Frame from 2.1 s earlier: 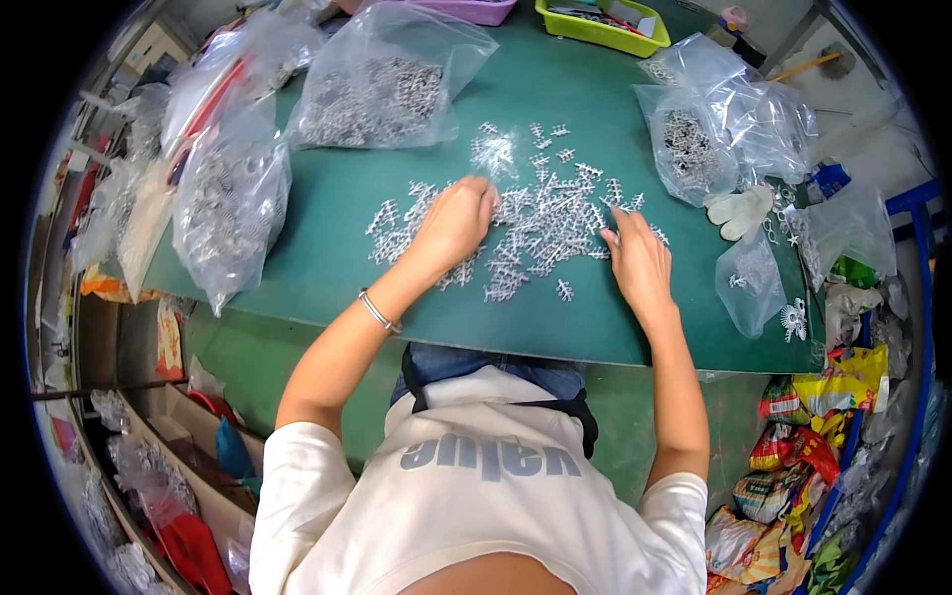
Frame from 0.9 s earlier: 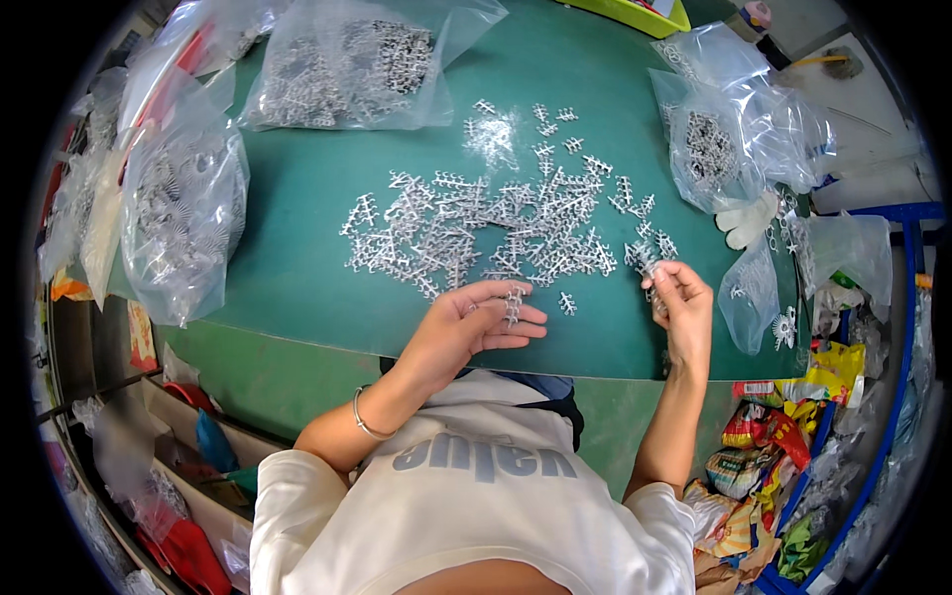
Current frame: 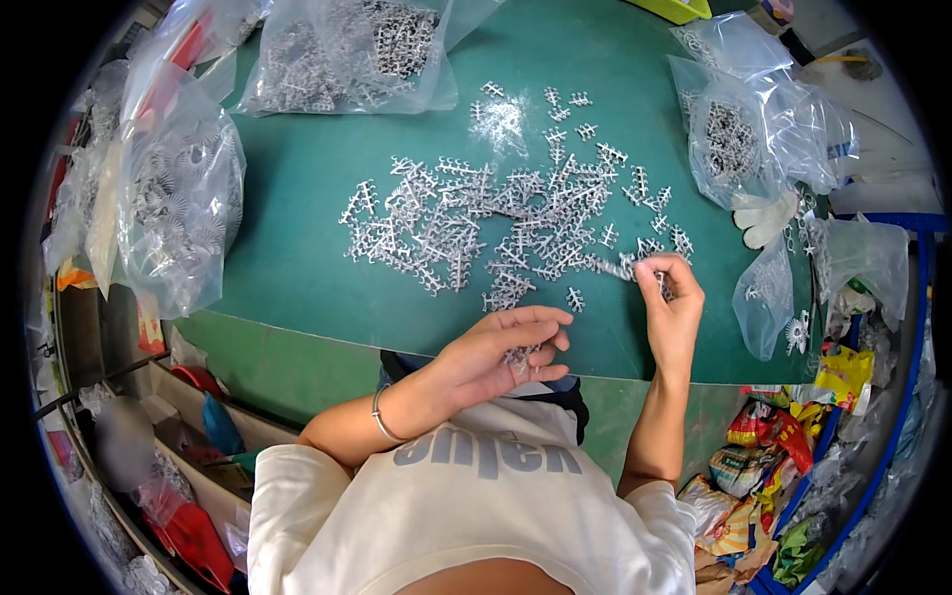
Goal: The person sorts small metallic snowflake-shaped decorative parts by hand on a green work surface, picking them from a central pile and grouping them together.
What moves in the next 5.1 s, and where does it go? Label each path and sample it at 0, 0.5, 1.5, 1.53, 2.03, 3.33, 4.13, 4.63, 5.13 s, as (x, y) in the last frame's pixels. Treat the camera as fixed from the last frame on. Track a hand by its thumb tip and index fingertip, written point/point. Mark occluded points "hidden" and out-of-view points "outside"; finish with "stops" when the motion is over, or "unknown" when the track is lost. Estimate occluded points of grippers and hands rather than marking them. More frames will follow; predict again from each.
handful of silver snowflake parts: (521, 358) (548, 350) (563, 343) (559, 348) (563, 355) (457, 325) (471, 268) (479, 193) (462, 268)
small bunch of silver snowflake parts: hidden hidden hidden hidden hidden hidden hidden (595, 248) (646, 235)
left hand: (546, 326)/(569, 321) (559, 313)/(584, 312) (552, 290)/(593, 312) (549, 291)/(591, 312) (560, 304)/(597, 316) (484, 315)/(490, 290) (500, 268)/(510, 251) (497, 219)/(512, 203) (459, 221)/(475, 240)
right hand: (637, 270)/(647, 271) (610, 312)/(612, 309) (593, 335)/(593, 319) (585, 340)/(584, 322) (585, 355)/(596, 302) (591, 277)/(594, 284) (580, 229)/(576, 215) (609, 240)/(597, 220) (602, 214)/(622, 191)

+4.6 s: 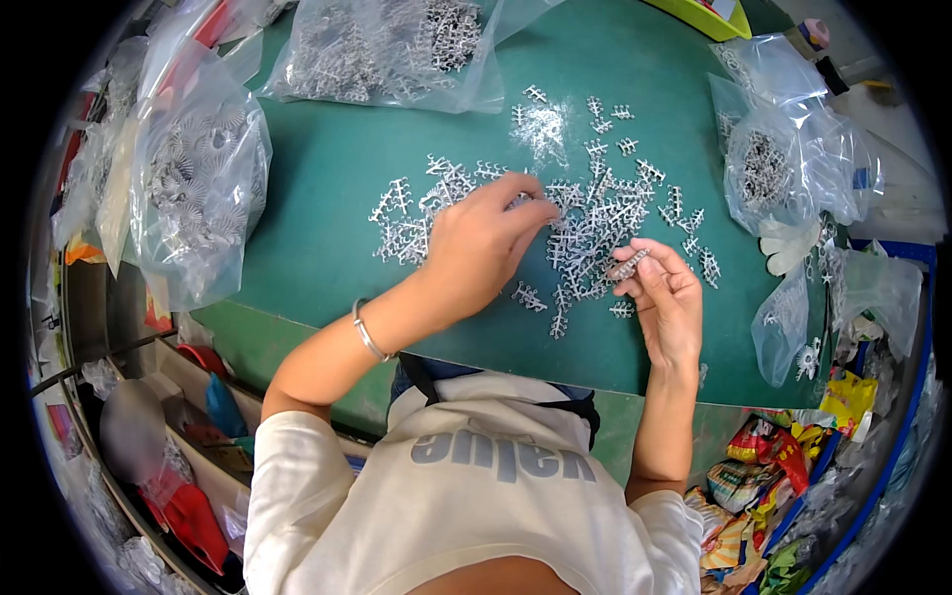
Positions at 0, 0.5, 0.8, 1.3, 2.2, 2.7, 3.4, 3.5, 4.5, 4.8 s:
handful of silver snowflake parts: (518, 202) (500, 281) (512, 281) (502, 272) (582, 133) (507, 95) hidden hidden hidden hidden
small bunch of silver snowflake parts: (628, 266) (677, 256) (702, 251) (649, 220) (695, 236) (569, 99) hidden hidden hidden hidden
left hand: (534, 230)/(551, 215) (500, 232)/(514, 253) (538, 272)/(550, 256) (519, 226)/(529, 242) (613, 148)/(603, 152) (479, 57)/(493, 51) (537, 165)/(547, 151) (545, 166)/(555, 150) (593, 122)/(585, 103) (590, 145)/(587, 130)
right hand: (643, 259)/(631, 238) (635, 230)/(656, 208) (684, 226)/(678, 230) (625, 211)/(643, 219) (694, 197)/(674, 184) (588, 52)/(554, 55) (600, 179)/(621, 178) (606, 182)/(622, 181) (665, 197)/(658, 174) (677, 200)/(683, 187)

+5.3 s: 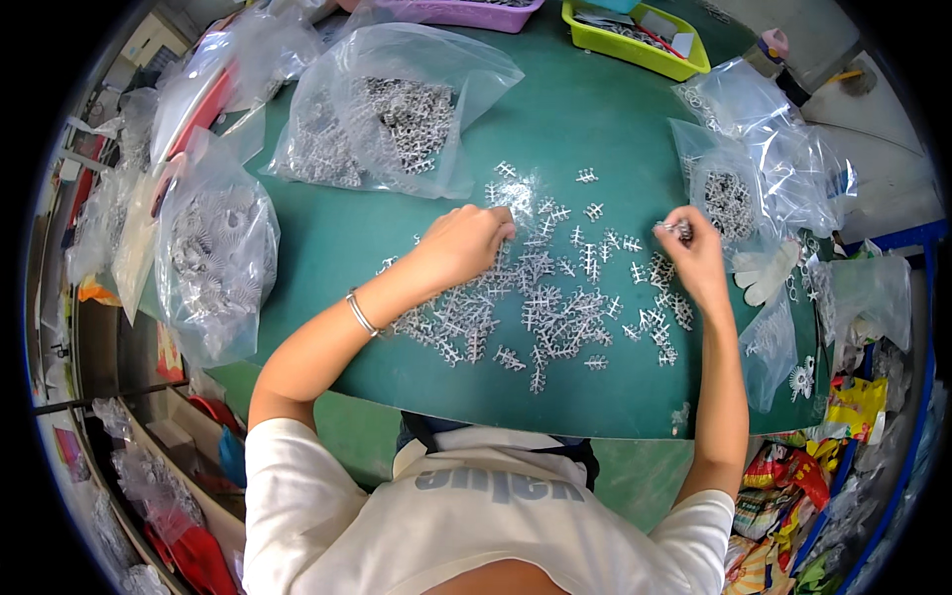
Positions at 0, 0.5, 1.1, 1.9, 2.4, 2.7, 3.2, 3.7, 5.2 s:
handful of silver snowflake parts: hidden hidden hidden hidden hidden hidden (436, 273) hidden (372, 269)
small bunch of silver snowflake parts: hidden hidden hidden hidden hidden hidden hidden (590, 254) (530, 253)
few silver snowflake parts: (677, 231) (644, 239) (732, 286) (743, 326) hidden hidden hidden hidden hidden
left hand: (505, 231)/(508, 227) (521, 245)/(518, 231) (437, 264)/(463, 238) (424, 261)/(444, 231) (429, 296)/(453, 274) (500, 286)/(496, 272) (446, 248)/(457, 256) (506, 258)/(519, 238) (366, 250)/(382, 242)
right hand: (662, 232)/(668, 228) (627, 225)/(614, 213) (698, 276)/(695, 264) (759, 306)/(743, 277) (635, 301)/(625, 288) (561, 273)/(557, 251) (540, 267)/(543, 253) (569, 254)/(577, 251) (508, 261)/(512, 248)

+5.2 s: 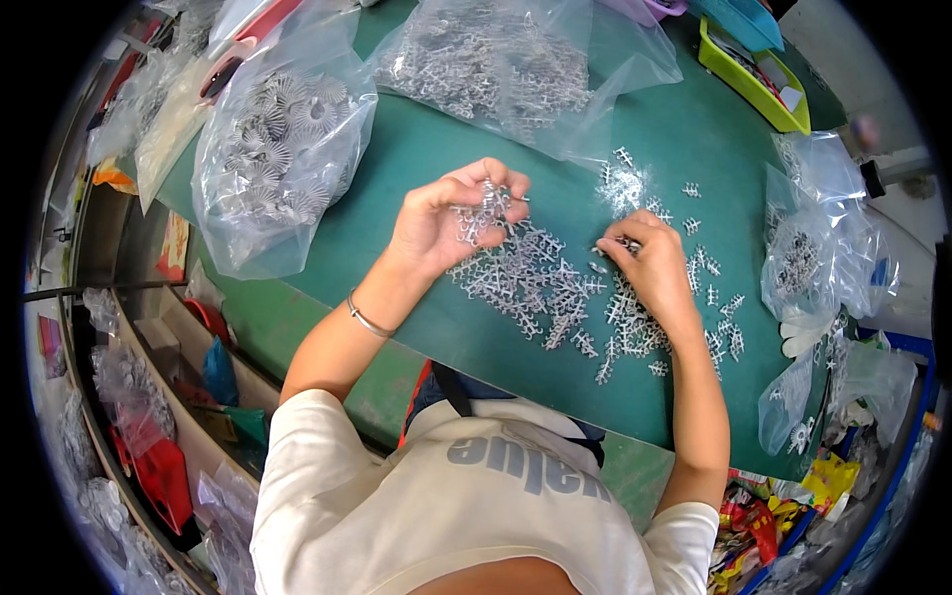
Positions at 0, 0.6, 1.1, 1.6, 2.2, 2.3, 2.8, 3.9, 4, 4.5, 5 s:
handful of silver snowflake parts: (485, 213) (521, 239) (512, 235) (511, 189) (505, 239) (511, 254) (522, 269) (564, 247) stops
small bunch of silver snowflake parts: (628, 245) (624, 239) (635, 245) (645, 251) (594, 259) (588, 266) (612, 270) (608, 283) stops
left hand: (487, 190)/(504, 187) (531, 242)/(529, 229) (522, 244)/(522, 230) (515, 197)/(518, 182) (539, 201)/(544, 210) (549, 217)/(553, 228) (562, 235)/(568, 241) (593, 244)/(605, 245) (594, 246)/(605, 245) stops
right hand: (604, 246)/(611, 235) (614, 238)/(598, 212) (578, 253)/(584, 237) (667, 225)/(645, 210) (605, 228)/(586, 220) (587, 238)/(573, 224) (598, 255)/(590, 243) (616, 255)/(599, 258) stops

